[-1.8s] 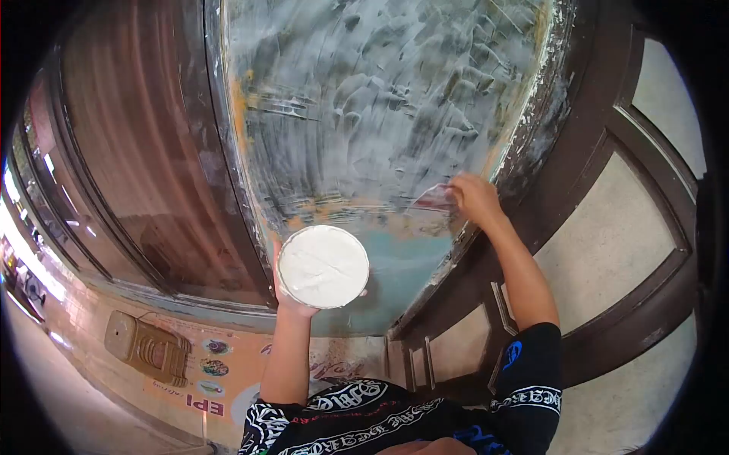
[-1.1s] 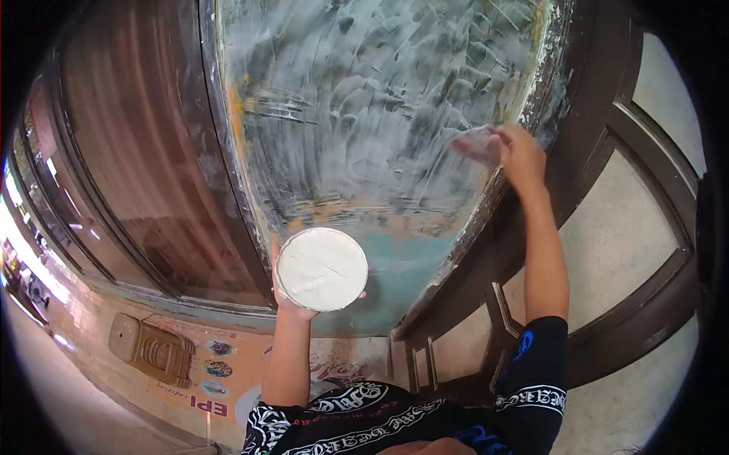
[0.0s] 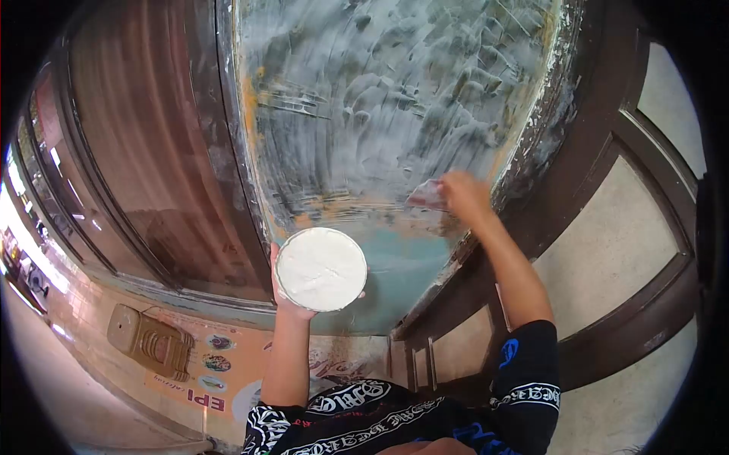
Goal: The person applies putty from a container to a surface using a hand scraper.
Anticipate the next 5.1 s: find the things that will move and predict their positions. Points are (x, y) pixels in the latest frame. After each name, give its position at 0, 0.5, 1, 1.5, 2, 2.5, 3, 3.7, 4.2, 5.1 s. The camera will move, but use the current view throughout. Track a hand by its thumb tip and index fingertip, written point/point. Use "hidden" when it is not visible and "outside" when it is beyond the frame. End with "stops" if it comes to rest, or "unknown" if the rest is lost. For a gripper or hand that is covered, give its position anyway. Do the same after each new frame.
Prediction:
round container of white putty: (321, 270) (313, 273) (301, 273) (299, 269) (314, 261) (320, 256) (318, 250) (337, 245) stops
red putty-smeared hand scraper: (428, 195) (414, 224) (448, 140) (460, 104) (440, 105) (412, 149) (427, 177) (461, 136) (446, 164) (523, 22)
left hand: (272, 246)/(320, 231) (265, 252)/(313, 237) (252, 251)/(301, 235) (251, 247)/(300, 230) (264, 240)/(316, 223) (270, 236)/(319, 218) (268, 232)/(317, 213) (288, 223)/(335, 207) (290, 222)/(347, 208) (289, 224)/(339, 208)
right hand: (444, 187)/(447, 186) (427, 215)/(431, 210) (471, 136)/(474, 132) (484, 105)/(487, 105) (460, 93)/(463, 89) (428, 137)/(431, 132) (445, 165)/(446, 159) (479, 128)/(483, 123) (461, 156)/(466, 152) (549, 20)/(551, 21)

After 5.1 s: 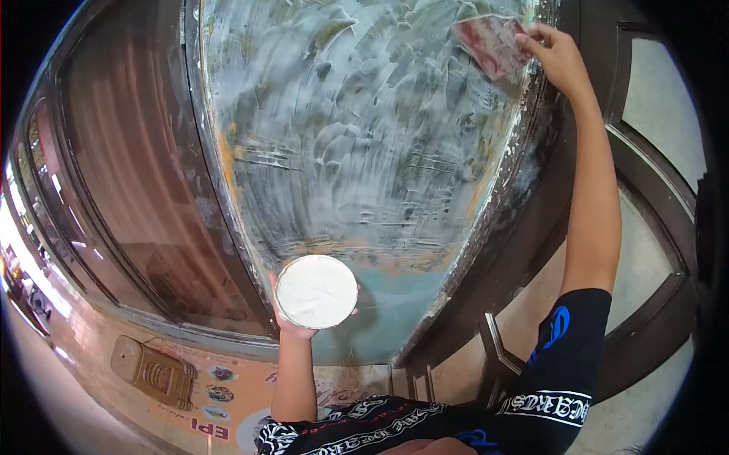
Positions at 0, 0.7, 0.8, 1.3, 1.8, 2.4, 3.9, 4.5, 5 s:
round container of white putty: (316, 291) (322, 296) (326, 300) (340, 330) (352, 356) (286, 367) (273, 344) stops
red putty-smeared hand scraper: (492, 44) (485, 69) (439, 157) (364, 302) (343, 301) (307, 326) (288, 324) (286, 329) (276, 327)
left hand: (270, 273)/(317, 257) (276, 278)/(318, 262) (281, 281)/(323, 266) (296, 309)/(334, 296) (301, 339)/(335, 324) (241, 357)/(272, 337) (231, 330)/(260, 312) stops
right hand: (519, 37)/(521, 37) (513, 76)/(510, 75) (469, 153)/(460, 141) (374, 283)/(363, 278) (356, 289)/(347, 286) (319, 306)/(310, 301) (295, 303)/(288, 293) (287, 307)/(279, 299) (269, 298)/(268, 304)

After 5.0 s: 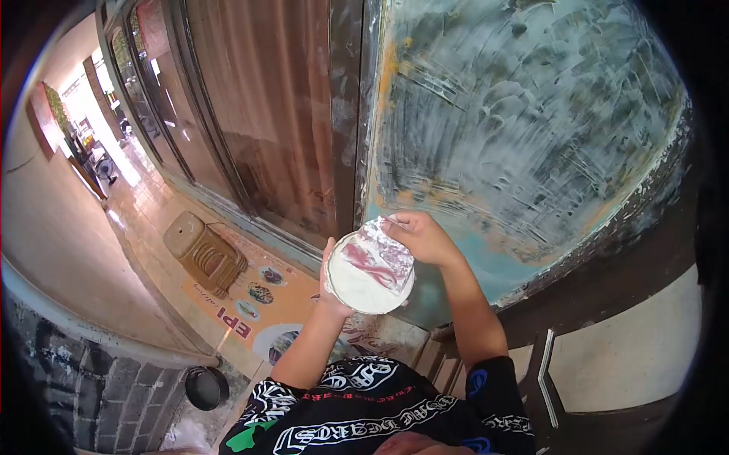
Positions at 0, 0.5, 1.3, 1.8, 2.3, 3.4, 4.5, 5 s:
round container of white putty: (370, 272) (370, 269) (354, 264) (386, 258) (469, 236) (468, 239) (460, 241) (461, 242)
red putty-smeared hand scraper: (378, 254) (374, 241) (367, 237) (406, 223) (625, 105) (648, 90) (642, 103) (658, 110)
left hand: (331, 241)/(374, 233) (334, 228)/(380, 225) (322, 221)/(369, 223) (355, 212)/(410, 217) (437, 189)/(488, 199) (436, 197)/(483, 204) (428, 203)/(476, 208) (431, 203)/(479, 209)
right hand: (385, 222)/(379, 227) (374, 202)/(371, 214) (368, 207)/(366, 215) (414, 191)/(408, 198) (637, 96)/(640, 93) (661, 84)/(664, 81) (658, 105)/(662, 106) (672, 110)/(677, 115)

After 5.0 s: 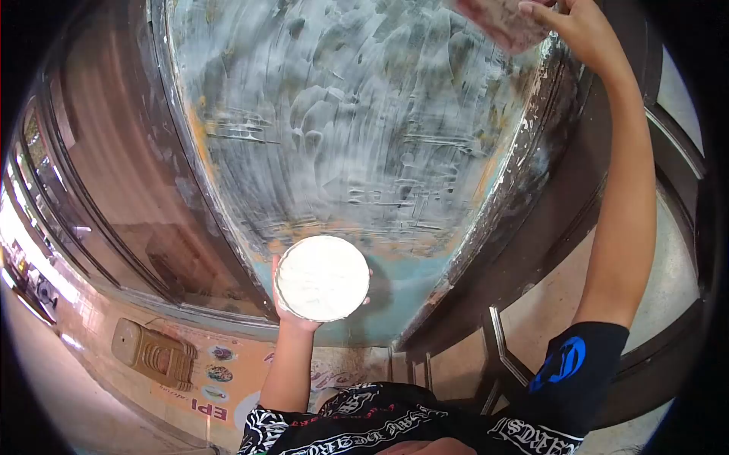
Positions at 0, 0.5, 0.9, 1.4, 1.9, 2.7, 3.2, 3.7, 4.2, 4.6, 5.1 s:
round container of white putty: (323, 279) (326, 280) (327, 282) (317, 280) (312, 284) (310, 278) (322, 272) (314, 267) (296, 277) (303, 277) (307, 279)
red putty-smeared hand scraper: (505, 17) (505, 26) (431, 199) (435, 188) (495, 54) (517, 17) (493, 59) (486, 38) outside (501, 2) (444, 127)
left hand: (275, 253)/(331, 237) (279, 257)/(333, 242) (279, 259)/(331, 244) (270, 257)/(325, 240) (264, 261)/(319, 245) (262, 256)/(315, 239) (273, 246)/(330, 231) (265, 247)/(319, 228) (248, 262)/(293, 240) (256, 260)/(304, 238) (258, 262)/(308, 241)
right hand: (523, 6)/(535, 9) (524, 11)/(531, 10) (447, 187)/(451, 175) (464, 181)/(466, 171) (521, 46)/(529, 41) (542, 6)/(546, 1) (516, 39)/(516, 29) (505, 19)/(506, 12) outside outside (459, 99)/(458, 86)

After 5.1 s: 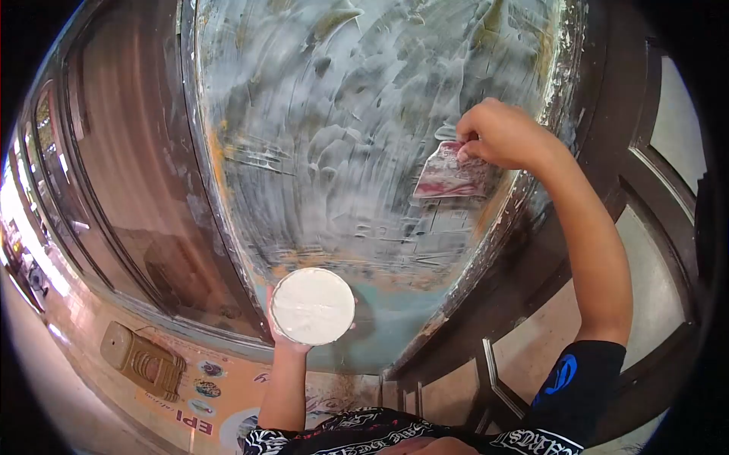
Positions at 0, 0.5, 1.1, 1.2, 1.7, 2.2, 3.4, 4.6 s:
round container of white putty: (312, 306) (301, 312) (295, 317) (293, 315) (296, 318) (299, 344) (266, 360) (280, 358)
red putty-smeared hand scraper: (451, 173) (509, 60) (535, 13) (495, 54) (522, 28) (318, 311) (320, 307) (321, 318)
left hand: (266, 286)/(315, 270) (256, 293)/(303, 276) (249, 300)/(294, 281) (247, 300)/(293, 281) (252, 300)/(294, 282) (255, 311)/(299, 300) (225, 341)/(258, 328) (239, 338)/(272, 326)
right hand: (467, 148)/(467, 135) (535, 48)/(540, 53) (556, 6)/(559, 12) (520, 37)/(524, 37) (548, 33)/(549, 45) (328, 285)/(320, 288) (337, 302)/(329, 296) (352, 339)/(352, 342)

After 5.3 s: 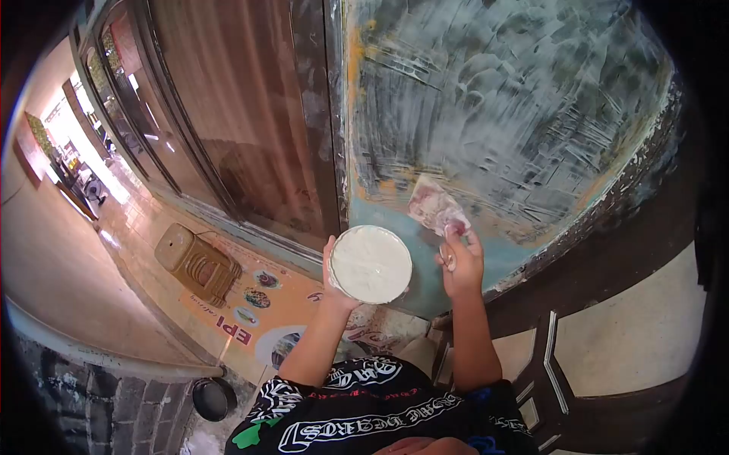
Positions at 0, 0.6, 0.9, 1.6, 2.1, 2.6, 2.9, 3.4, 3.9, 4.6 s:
round container of white putty: (371, 264) (355, 259) (349, 252) (370, 242) (372, 243) (366, 245) (368, 248) (370, 244) (365, 244) (417, 202)
red putty-smeared hand scraper: (436, 206) (431, 221) (398, 193) (372, 203) (378, 214) (368, 215) (369, 227) (370, 228) (365, 231) (426, 147)
left hand: (329, 237)/(370, 230) (312, 239)/(351, 227) (305, 231)/(349, 218) (313, 208)/(370, 184) (318, 207)/(379, 190) (317, 210)/(370, 186) (318, 215)/(366, 192) (324, 214)/(364, 194) (321, 214)/(359, 194) (358, 164)/(425, 147)
right hand: (446, 229)/(450, 225) (441, 240)/(435, 243) (418, 204)/(413, 186) (373, 170)/(379, 176) (371, 185)/(381, 182) (358, 186)/(366, 181) (360, 199)/(366, 188) (358, 204)/(365, 191) (347, 212)/(351, 201) (429, 121)/(432, 105)

